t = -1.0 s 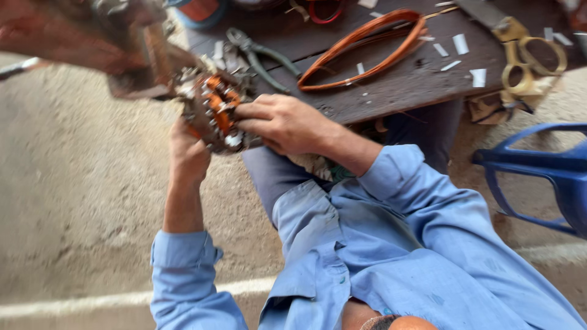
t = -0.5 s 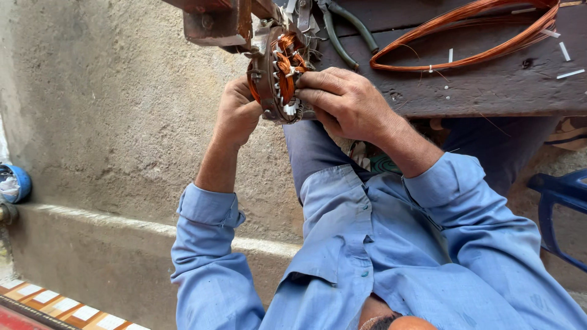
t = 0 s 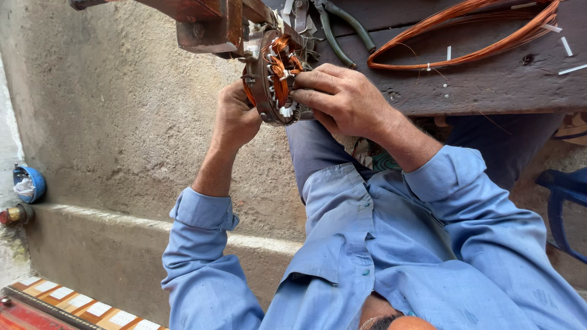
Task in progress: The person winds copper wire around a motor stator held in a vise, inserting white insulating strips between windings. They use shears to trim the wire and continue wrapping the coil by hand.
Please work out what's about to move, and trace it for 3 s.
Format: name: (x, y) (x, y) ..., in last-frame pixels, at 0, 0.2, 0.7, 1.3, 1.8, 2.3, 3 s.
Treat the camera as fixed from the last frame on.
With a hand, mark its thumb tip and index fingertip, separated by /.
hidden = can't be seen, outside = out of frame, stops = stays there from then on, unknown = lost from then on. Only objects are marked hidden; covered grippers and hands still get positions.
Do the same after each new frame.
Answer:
left hand: (279, 99)/(276, 95) (269, 94)/(271, 91) (276, 92)/(278, 92) (284, 95)/(283, 86) (286, 97)/(280, 82) (284, 99)/(276, 85) (278, 103)/(277, 93)
right hand: (308, 109)/(292, 93) (311, 107)/(293, 93) (318, 103)/(302, 93) (316, 103)/(302, 92) (324, 112)/(301, 96) (315, 110)/(306, 102) (303, 101)/(292, 83)

